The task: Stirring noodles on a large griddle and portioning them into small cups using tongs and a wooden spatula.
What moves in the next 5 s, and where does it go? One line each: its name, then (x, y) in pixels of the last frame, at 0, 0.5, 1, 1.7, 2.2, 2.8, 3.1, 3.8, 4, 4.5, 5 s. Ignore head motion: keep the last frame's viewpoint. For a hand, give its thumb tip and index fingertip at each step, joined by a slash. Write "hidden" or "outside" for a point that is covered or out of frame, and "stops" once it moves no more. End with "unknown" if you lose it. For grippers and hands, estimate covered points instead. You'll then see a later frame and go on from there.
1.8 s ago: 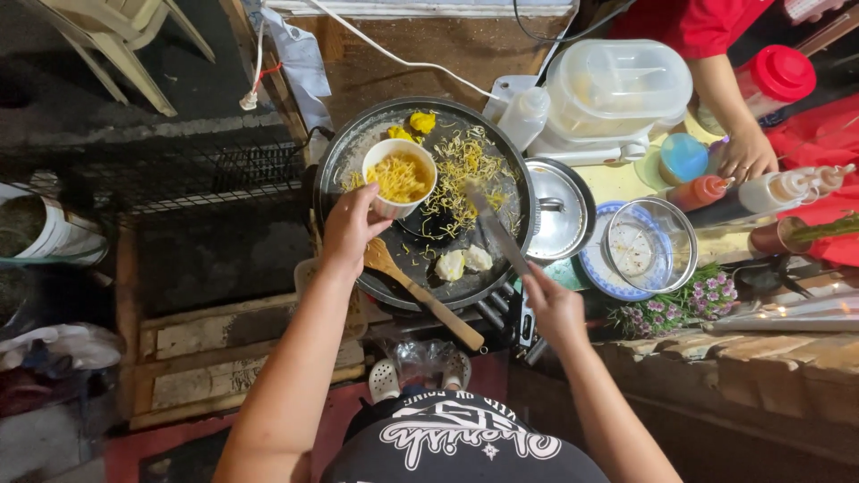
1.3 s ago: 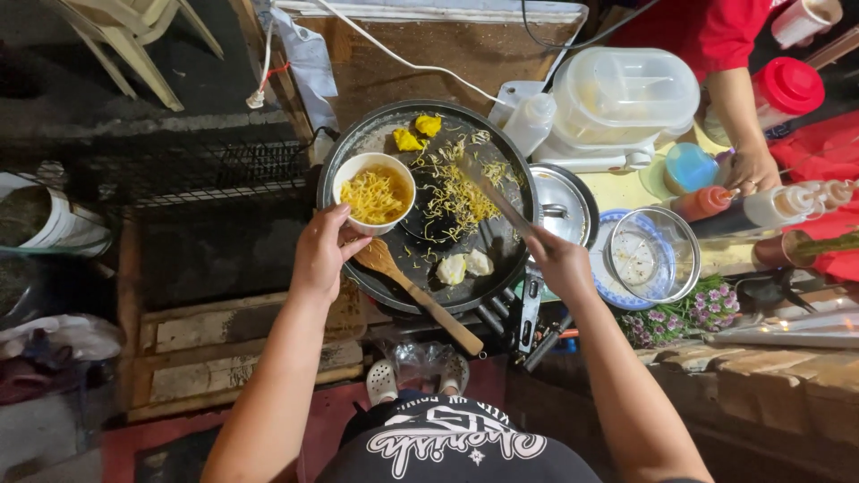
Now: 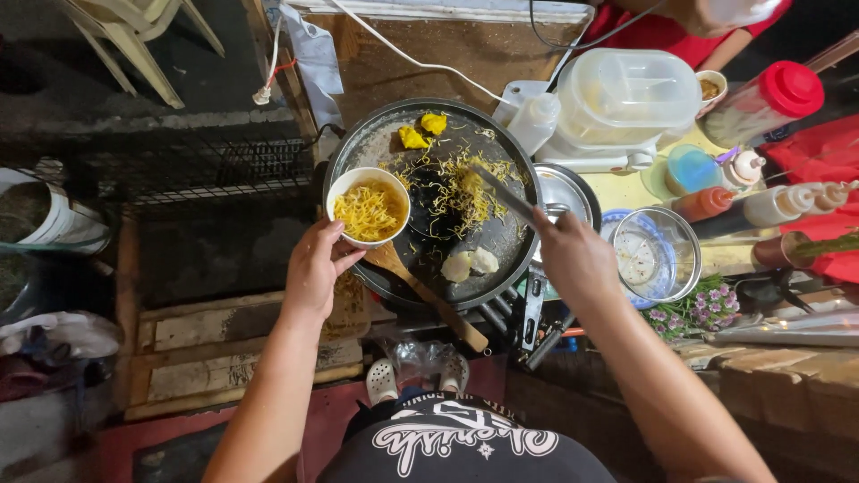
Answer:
white paper cup of noodles: (368, 208) (354, 212) (351, 212) (352, 215) (350, 216) (354, 219) (368, 210) (467, 185) (463, 187) (379, 189) (339, 211)
metal tongs: (510, 199) (512, 214) (514, 221) (521, 201) (536, 209) (510, 213) (540, 208) (538, 234) (544, 221) (538, 250) (459, 253)
left hand: (339, 215)/(342, 213) (324, 219)/(330, 216) (320, 221)/(328, 218) (322, 222)/(332, 218) (321, 226)/(329, 221) (326, 227)/(329, 224) (342, 216)/(342, 216) (444, 189)/(441, 192) (440, 188)/(440, 195) (356, 196)/(360, 199) (309, 225)/(321, 230)
right hand: (551, 236)/(539, 215) (553, 260)/(536, 236) (555, 264)/(537, 244) (557, 252)/(548, 227) (556, 247)/(565, 223) (531, 258)/(541, 238) (561, 257)/(571, 243) (572, 291)/(581, 265) (582, 286)/(592, 263) (573, 297)/(582, 281) (491, 303)/(502, 284)

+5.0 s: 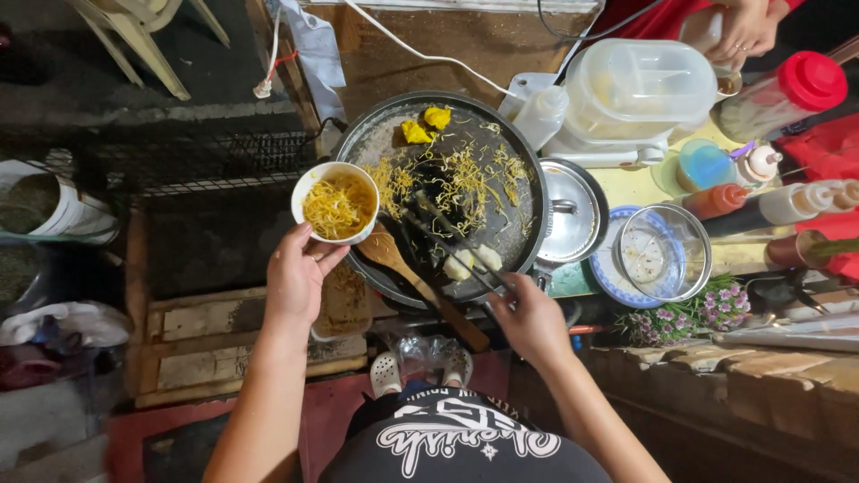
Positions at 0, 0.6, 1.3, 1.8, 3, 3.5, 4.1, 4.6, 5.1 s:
white paper cup of noodles: (336, 204) (301, 215) (292, 220) (292, 212) (322, 197) (322, 205) (316, 212) (308, 213) (303, 213)
metal tongs: (459, 247) (438, 264) stops
wooden spatula: (423, 287) (423, 287) (402, 284) (394, 279) (521, 201) (541, 185) (503, 150) (476, 143) (544, 191)
left hand: (305, 218)/(318, 224) (271, 234)/(284, 241) (260, 238)/(274, 245) (261, 230)/(275, 236) (290, 213)/(304, 220) (293, 221)/(306, 228) (288, 231)/(299, 240) (279, 232)/(289, 240) (274, 239)/(290, 222)
right hand: (491, 298)/(503, 279) (467, 314)/(493, 293) (461, 338)/(465, 319) (469, 329)/(456, 300) (556, 248)/(559, 233) (581, 226)/(585, 208) (551, 180)/(546, 164) (527, 168)/(527, 152) (599, 194)/(589, 184)

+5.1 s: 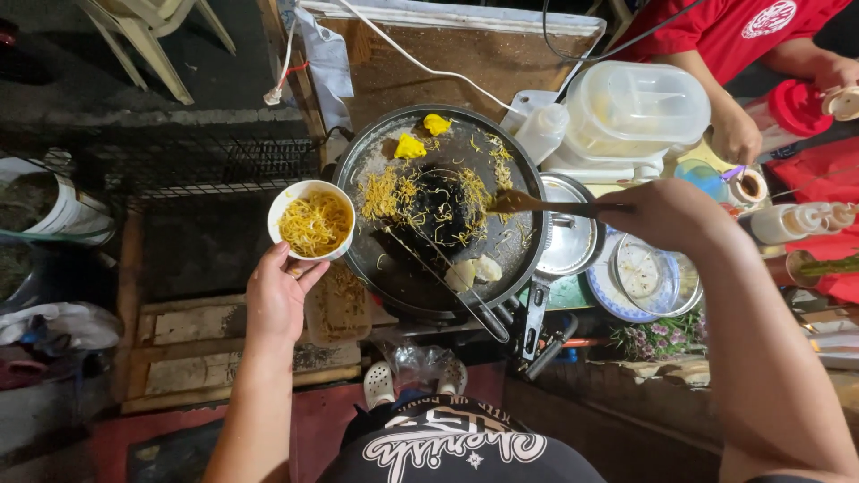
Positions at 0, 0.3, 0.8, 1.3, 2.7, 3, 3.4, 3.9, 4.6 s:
white paper cup of noodles: (311, 221) (321, 216) (319, 218) (316, 205) (352, 200) (355, 200) (348, 200) (350, 196) (342, 195)
wooden spatula: (550, 207) (517, 169) (537, 174) (547, 224) (528, 287) (526, 263) (498, 286) (494, 267) (535, 277)
pile of yellow fried noodles: (475, 199) (483, 198) (489, 199) (476, 203) (494, 210) stops
left hand: (282, 246)/(297, 230) (292, 234)/(301, 243) (290, 237)/(298, 247) (286, 221)/(300, 228) (318, 211)/(333, 217) (322, 212)/(336, 218) (315, 212)/(330, 219) (317, 206)/(333, 214) (309, 210)/(326, 214)
right hand: (601, 212)/(591, 201) (550, 185)/(548, 171) (570, 195)/(571, 176) (583, 249)/(588, 234) (549, 322)/(558, 309) (545, 310)/(551, 288) (529, 335)/(532, 313) (511, 316)/(521, 291) (555, 327)/(559, 306)

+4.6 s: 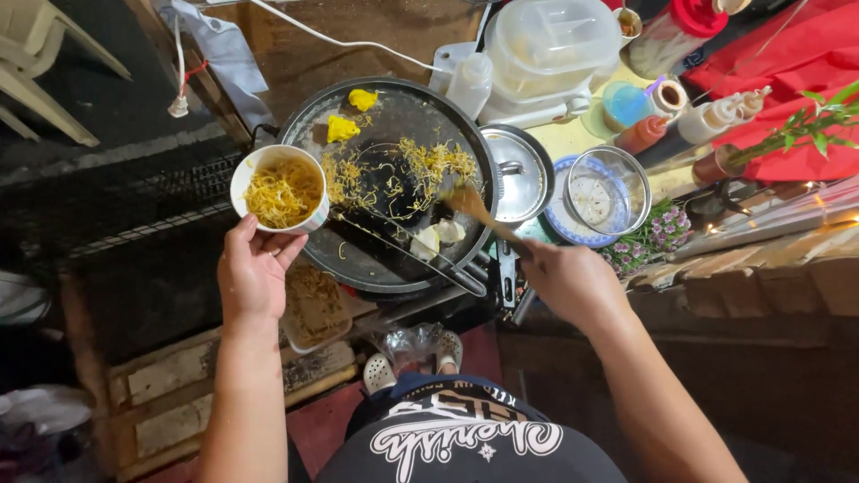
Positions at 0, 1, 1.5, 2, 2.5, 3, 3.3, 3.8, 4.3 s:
white paper cup of noodles: (279, 190) (278, 193) (301, 200) (315, 217) (272, 237) (266, 238) (271, 235) (257, 236) (275, 236)
metal tongs: (411, 252) (411, 252) (411, 252) (411, 252) (411, 252) (411, 252) (410, 251) (490, 199) (480, 193)
wooden spatula: (494, 225) (518, 185) (500, 186) (520, 186) (457, 209) (459, 220) stops
left hand: (248, 213)/(269, 215) (251, 219)/(268, 219) (275, 226)/(284, 231) (291, 239)/(299, 246) (252, 264)/(268, 265) (241, 264)/(259, 266) (242, 261)/(260, 262) (231, 264)/(248, 265) (250, 264)/(258, 265)
right hand: (524, 267)/(523, 247) (569, 214)/(563, 197) (532, 209)/(524, 198) (568, 211)/(557, 209) (504, 246)/(504, 225) (464, 295)/(470, 247) (463, 295)/(459, 258) (527, 251)/(528, 233) (513, 224)/(522, 217)

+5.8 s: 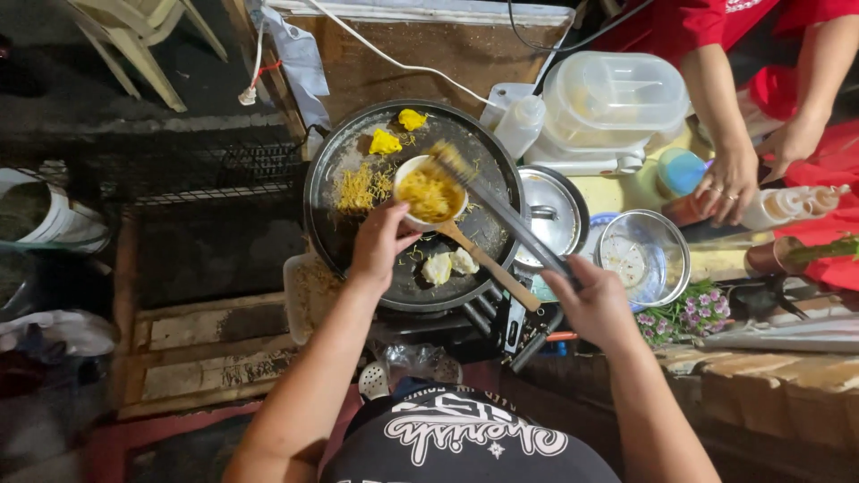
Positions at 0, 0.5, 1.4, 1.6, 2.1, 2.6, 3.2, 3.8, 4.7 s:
white paper cup of noodles: (431, 193) (433, 190) (364, 198) (365, 199) (373, 196) (377, 198) (428, 189) (349, 217) (393, 196)
metal tongs: (510, 221) (529, 217) (509, 217) (516, 228) (516, 239) (540, 215) (505, 231) (467, 180) (473, 222)
yellow dumpling: (412, 119) (412, 119) (412, 119) (412, 119) (412, 119) (412, 119) (412, 119) (412, 119) (409, 169)
pile of yellow fried noodles: (451, 164) (450, 172) (449, 185) (457, 185) (453, 186) stops
left hand: (406, 196)/(406, 195) (407, 191)/(411, 189) (339, 208)/(344, 208) (340, 210)/(345, 209) (349, 206)/(353, 209) (355, 209)/(355, 209) (403, 197)/(406, 199) (322, 228)/(326, 221) (365, 203)/(370, 201)
right hand: (544, 276)/(554, 264) (557, 287)/(568, 280) (532, 251)/(542, 252) (547, 261)/(556, 259) (549, 275)/(560, 266) (568, 260)/(578, 261) (547, 281)/(556, 271) (487, 188)/(485, 209) (526, 270)/(534, 256)

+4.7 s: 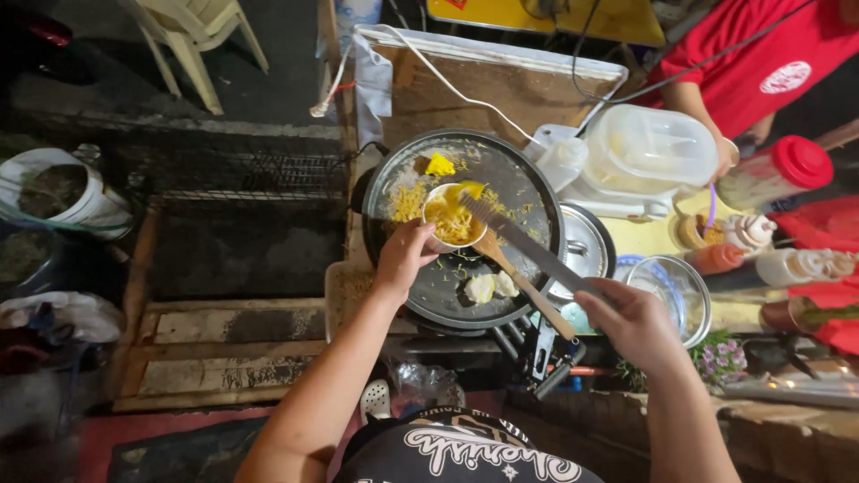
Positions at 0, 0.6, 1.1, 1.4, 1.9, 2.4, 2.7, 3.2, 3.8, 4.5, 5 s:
white paper cup of noodles: (455, 216) (416, 233) (353, 248) (390, 227) (438, 220) (399, 228) (401, 228) (407, 222) (429, 215) (479, 230) (488, 237)
metal tongs: (530, 248) (513, 218) (473, 185) (504, 211) (559, 249) (541, 335) (525, 328) (571, 299) (612, 286) (634, 296) (636, 306)
yellow dumpling: (466, 193) (411, 221) (348, 237) (386, 215) (430, 209) (387, 217) (391, 216) (390, 211) (409, 203) (456, 215) (463, 221)
yellow dumpling: (439, 165) (439, 165) (424, 147) (433, 159) (455, 222) (412, 232) (415, 231) (412, 226) (432, 218) (477, 234) (483, 239)
white dumpling: (481, 287) (481, 287) (481, 287) (481, 287) (481, 287) (481, 287) (469, 284) (522, 226) (575, 213) (603, 217) (607, 227)
left hand: (432, 219)/(429, 218) (393, 238)/(395, 237) (329, 261)/(330, 258) (367, 234)/(364, 233) (410, 226)/(422, 224) (373, 236)/(380, 235) (376, 235)/(382, 236) (382, 228)/(387, 237) (405, 221)/(408, 228) (455, 233)/(456, 237) (464, 238)/(465, 240)
right hand: (580, 298)/(585, 287) (536, 236)/(537, 254) (502, 208)/(504, 220) (551, 252)/(550, 255) (611, 300)/(605, 291) (583, 371)/(585, 374) (567, 367)/(570, 363) (608, 354)/(599, 345) (645, 344)/(637, 334) (658, 353)/(651, 343) (661, 365)/(654, 353)

